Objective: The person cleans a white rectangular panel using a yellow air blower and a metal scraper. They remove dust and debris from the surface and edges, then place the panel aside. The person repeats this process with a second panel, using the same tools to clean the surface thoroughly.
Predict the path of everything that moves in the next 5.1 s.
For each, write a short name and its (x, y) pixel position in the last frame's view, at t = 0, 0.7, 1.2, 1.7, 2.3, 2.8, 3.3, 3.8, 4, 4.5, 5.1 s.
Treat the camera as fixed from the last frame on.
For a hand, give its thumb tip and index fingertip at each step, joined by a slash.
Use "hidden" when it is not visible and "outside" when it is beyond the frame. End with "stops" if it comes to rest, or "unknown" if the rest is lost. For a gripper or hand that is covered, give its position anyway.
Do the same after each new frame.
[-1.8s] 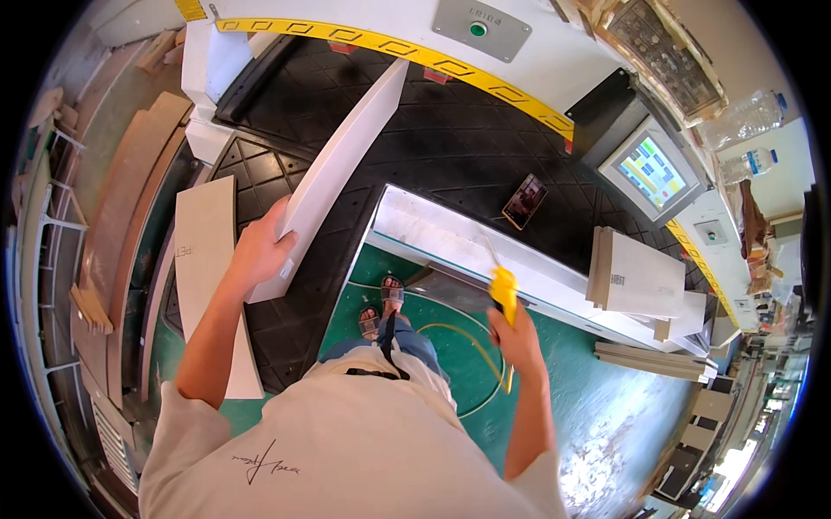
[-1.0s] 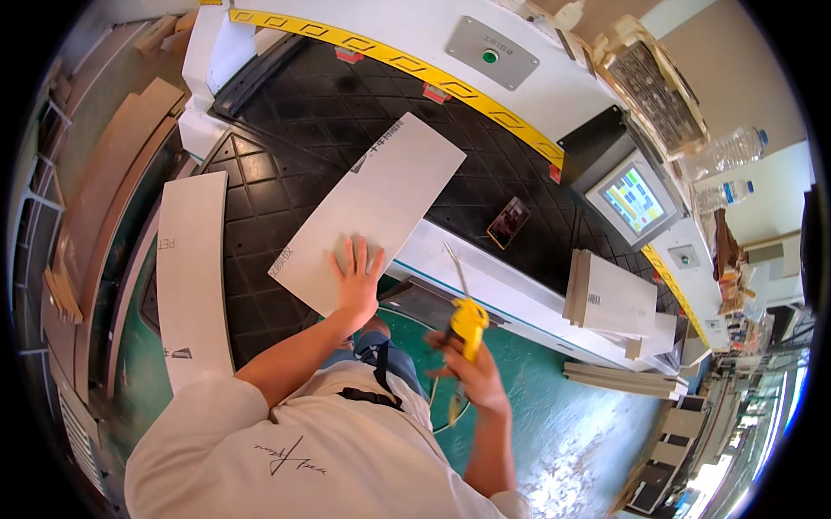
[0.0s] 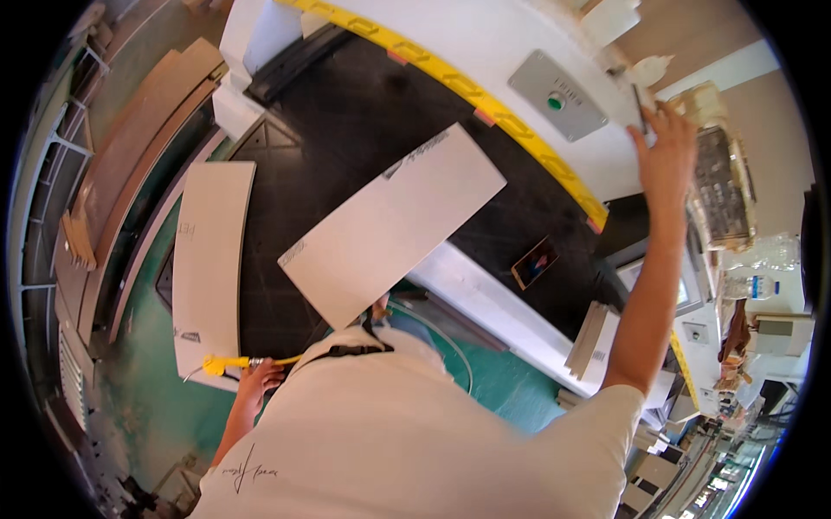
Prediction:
white rectangular panel: (390, 223) (400, 213) (391, 204) (382, 195) (372, 189) (358, 186) (358, 193) (353, 199) (364, 197) stops
narrow metal scraper blade: (639, 106) (511, 225) (631, 102) stops
flat metal scraper blade: hidden hidden hidden (687, 145) (406, 225) (370, 194) (283, 180) (272, 181) (282, 229) (297, 262) (288, 225)
left hand: (268, 357)/(274, 362) (350, 325)/(343, 272) unknown
right hand: (644, 125)/(651, 107) (526, 233)/(531, 230) (637, 132)/(647, 108) (694, 173)/(699, 166) (412, 218)/(411, 208) (366, 187)/(363, 182) (287, 177)/(283, 174) (280, 180)/(278, 178) (291, 219)/(287, 220) (302, 246)/(297, 248) (295, 230)/(291, 229)

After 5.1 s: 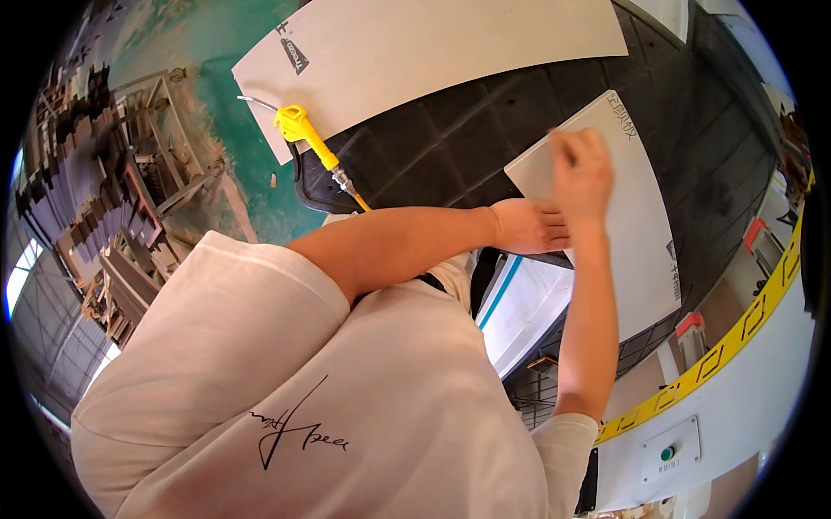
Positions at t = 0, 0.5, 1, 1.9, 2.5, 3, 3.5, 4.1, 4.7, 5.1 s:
white rectangular panel: (602, 210) (602, 205) (606, 205) (612, 224) (598, 232) (596, 239) stops
flat metal scraper blade: (553, 134) (605, 107) (651, 86) (614, 308) (597, 310) (644, 305) (642, 309) (571, 333) (552, 345) (622, 323)
left hand: (555, 243)/(575, 235) (557, 247)/(579, 234) (555, 239)/(577, 234) (538, 230)/(570, 221) (617, 216)/(645, 214) (615, 221)/(647, 218) (617, 222)/(649, 223) (623, 228)/(651, 228) (621, 230)/(651, 228) (624, 221)/(652, 226)
right hand: (550, 148)/(548, 139) (555, 144)/(558, 147) (639, 89)/(641, 90) (609, 315)/(610, 315) (590, 316)/(594, 317) (640, 313)/(639, 313) (645, 319)/(648, 314) (580, 340)/(581, 334) (556, 350)/(557, 344) (621, 329)/(623, 325)

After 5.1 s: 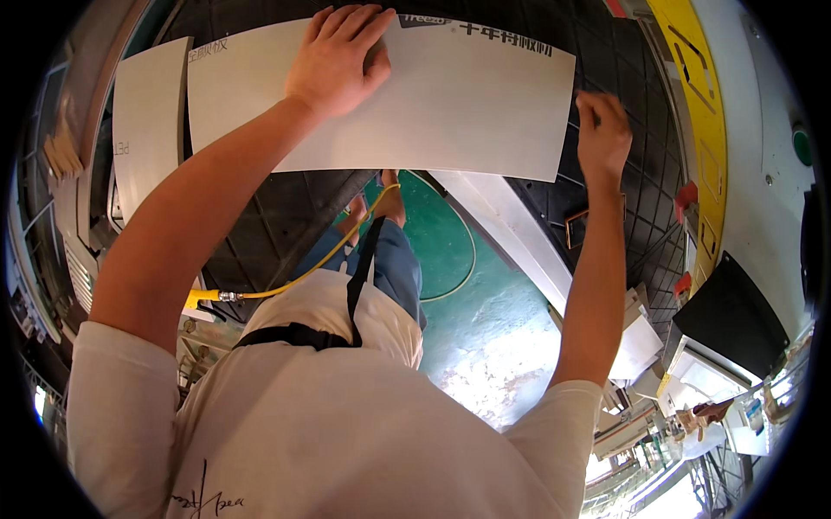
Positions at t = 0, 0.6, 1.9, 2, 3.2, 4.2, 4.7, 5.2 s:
white rectangular panel: (383, 96) (382, 94) (400, 110) (400, 110) (399, 111) (409, 107) (393, 102) (393, 105)
flat metal scraper blade: (578, 95) (560, 95) (536, 30) (564, 36) (603, 59) (360, 34) (511, 40) (415, 22)
left hand: (379, 48)/(396, 10) (381, 52)/(389, 9) (347, 185)/(347, 142) (347, 186)/(347, 143) (351, 187)/(352, 144) (391, 183)/(389, 141) (404, 183)/(399, 140) (410, 181)/(406, 140)
right hand: (586, 102)/(581, 95) (577, 110)/(570, 105) (535, 42)/(538, 45) (555, 47)/(558, 50) (596, 57)/(602, 56) (374, 38)/(370, 37) (497, 36)/(504, 36) (382, 32)/(387, 32)

